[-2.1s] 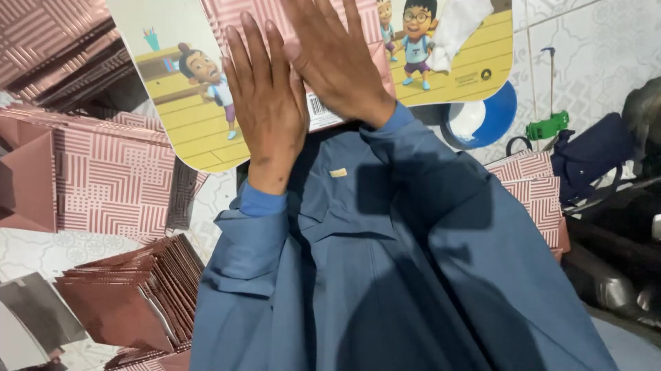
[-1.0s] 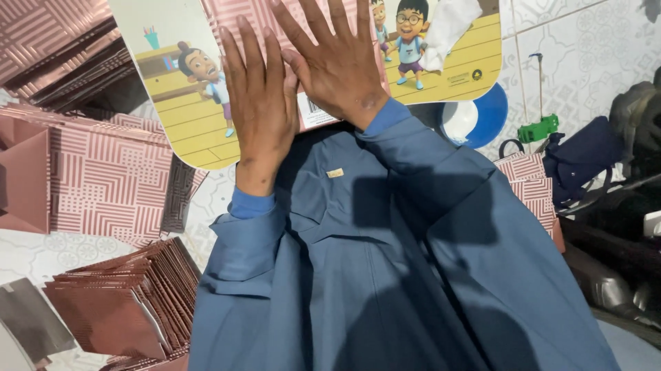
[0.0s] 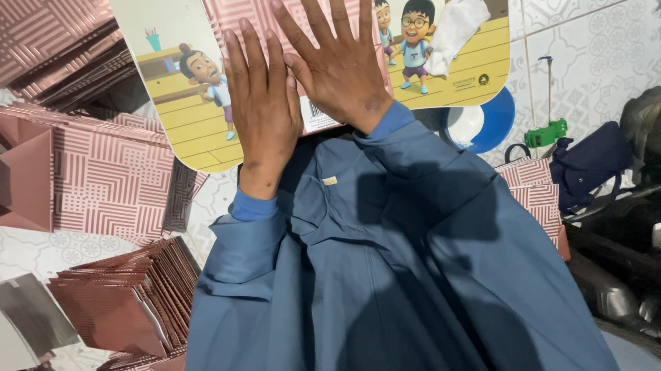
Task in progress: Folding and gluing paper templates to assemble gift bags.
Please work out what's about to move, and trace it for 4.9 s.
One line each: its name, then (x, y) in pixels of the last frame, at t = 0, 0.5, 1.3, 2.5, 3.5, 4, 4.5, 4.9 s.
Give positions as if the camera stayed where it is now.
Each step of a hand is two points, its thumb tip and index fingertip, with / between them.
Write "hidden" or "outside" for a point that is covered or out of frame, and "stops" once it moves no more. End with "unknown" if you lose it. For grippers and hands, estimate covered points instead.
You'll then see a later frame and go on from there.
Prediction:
left hand: (291, 75)/(273, 32) (292, 74)/(271, 31) (297, 76)/(267, 34) (297, 74)/(269, 34) (292, 87)/(266, 44) stops
right hand: (287, 52)/(277, 6) (283, 53)/(275, 6) (285, 54)/(273, 6) (283, 57)/(280, 6) (313, 60)/(306, 17) stops

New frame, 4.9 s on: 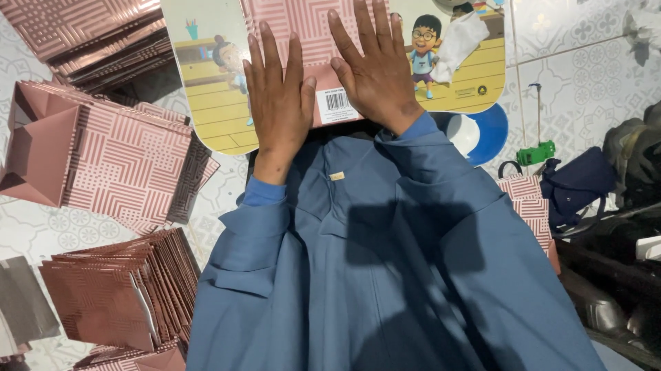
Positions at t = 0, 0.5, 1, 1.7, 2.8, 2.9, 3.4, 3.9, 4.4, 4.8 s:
pink patterned paper gift bag: (99, 158) (99, 158) (99, 158) (99, 158) (76, 191) (61, 183) (213, 142) (315, 19) (308, 13) (312, 39)
left hand: (310, 79)/(295, 35) (310, 78)/(294, 35) (306, 79)/(289, 36) (158, 138)/(104, 125) (65, 241)/(5, 257) (51, 243)/outside (114, 175)/(77, 115) (295, 58)/outside (313, 80)/(323, 44) (283, 61)/(290, 38)
right hand: (333, 57)/(332, 16) (332, 55)/(331, 14) (328, 57)/(333, 10) (177, 167)/(142, 115) (110, 183)/(85, 146) (107, 182)/(79, 146) (327, 119)/(283, 77) (394, 93)/(408, 41) (401, 99)/(393, 84) (393, 90)/(395, 81)

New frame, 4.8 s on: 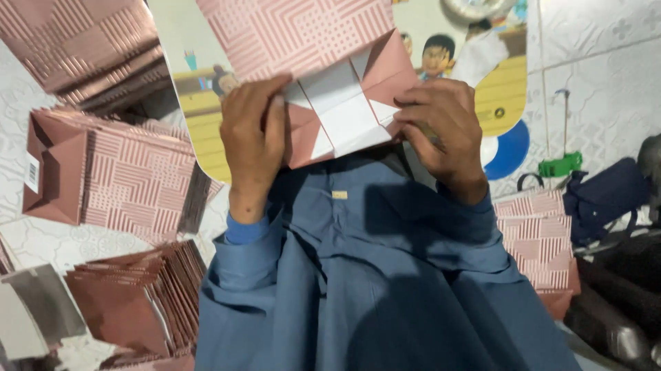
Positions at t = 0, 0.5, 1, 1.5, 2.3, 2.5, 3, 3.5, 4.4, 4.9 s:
pink patterned paper gift bag: (315, 62) (315, 69) (304, 58) (302, 46) (311, 54) (313, 56) stops
wooden glue stick: outside outside outside outside outside outside (405, 57) (408, 65) (393, 59) (390, 57)
left hand: (280, 103)/(286, 79) (285, 84)/(284, 51) (363, 115)/(348, 67) (366, 118)/(353, 68) (368, 121)/(353, 69) stops
right hand: (398, 124)/(400, 118) (376, 179)/(379, 147) (484, 74)/(504, 53) outside outside outside (418, 70)/(416, 57) (425, 81)/(421, 66) (421, 85)/(409, 75) (424, 82)/(402, 72)

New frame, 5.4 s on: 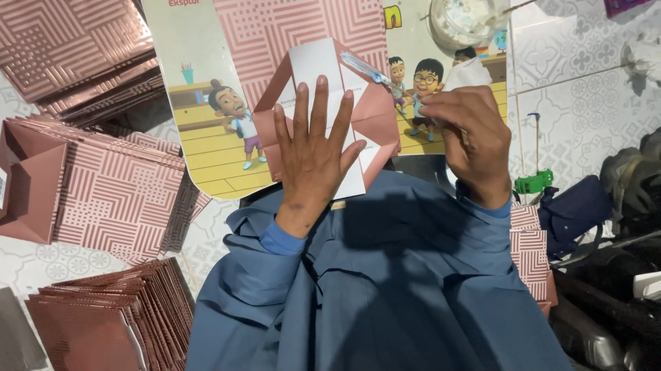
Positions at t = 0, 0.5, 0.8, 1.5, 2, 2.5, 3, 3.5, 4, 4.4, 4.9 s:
wooden glue stick: (413, 96) (503, 24) (484, 21) (497, 16) (324, 112) (322, 92) (284, 143) (301, 132) (301, 92) (305, 123) (533, 27)
left hand: (364, 141)/(349, 92) (363, 139)/(351, 91) (364, 138)/(350, 89) (365, 139)/(350, 90) (364, 136)/(347, 98) (359, 134)/(345, 104) (348, 138)/(352, 97) (364, 138)/(349, 96) (359, 131)/(343, 110) (357, 133)/(345, 95) (363, 140)/(348, 91)
right hand: (439, 124)/(424, 112) (518, 30)/(514, 22) (489, 25)/(486, 16) (520, 22)/(515, 13) (349, 117)/(346, 105) (335, 102)/(327, 88) (296, 167)/(288, 158) (316, 135)/(306, 128) (326, 116)/(314, 104) (318, 133)/(311, 124) (550, 40)/(546, 29)

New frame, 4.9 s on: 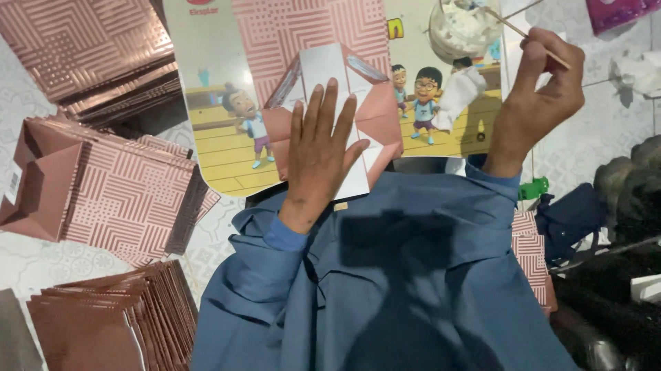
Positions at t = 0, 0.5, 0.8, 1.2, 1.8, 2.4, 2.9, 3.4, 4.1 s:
pink patterned paper gift bag: (320, 78) (316, 70) (314, 70) (313, 71) (312, 71) (311, 71) (324, 106) stops
wooden glue stick: (519, 33) (511, 34) (493, 50) (476, 46) (495, 40) (522, 35) (435, 170) (429, 161) (396, 191)
left hand: (365, 142)/(352, 95) (364, 134)/(349, 85) (363, 132)/(348, 86) (362, 132)/(346, 87) (362, 133)/(346, 87) (364, 139)/(354, 97) (359, 152)/(358, 107) stops
right hand: (535, 43)/(531, 35) (515, 26)/(511, 33) (505, 46)/(503, 49) (486, 49)/(481, 48) (504, 38)/(522, 10) (540, 41)/(549, 25) (449, 172)/(449, 165) (437, 164)/(439, 161) (420, 208)/(416, 203)

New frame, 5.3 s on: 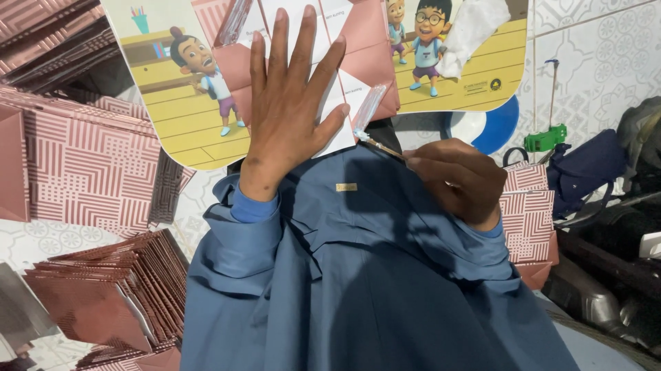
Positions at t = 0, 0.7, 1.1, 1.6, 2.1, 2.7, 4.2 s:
pink patterned paper gift bag: (299, 43) (287, 19) (292, 16) (292, 11) (297, 33) (302, 51) (303, 52)
wooden glue stick: (388, 150) hidden hidden outside outside (316, 138) (324, 126)
left hand: (344, 101)/(341, 41) (324, 77)/(326, 53) (287, 115)/(272, 89) (293, 124)/(278, 90) (304, 139)/(280, 84) (313, 145)/(254, 77) (308, 149)/(251, 77)
right hand: (416, 169)/(415, 166) outside outside outside outside (334, 143)/(329, 142) (339, 122)/(335, 105)

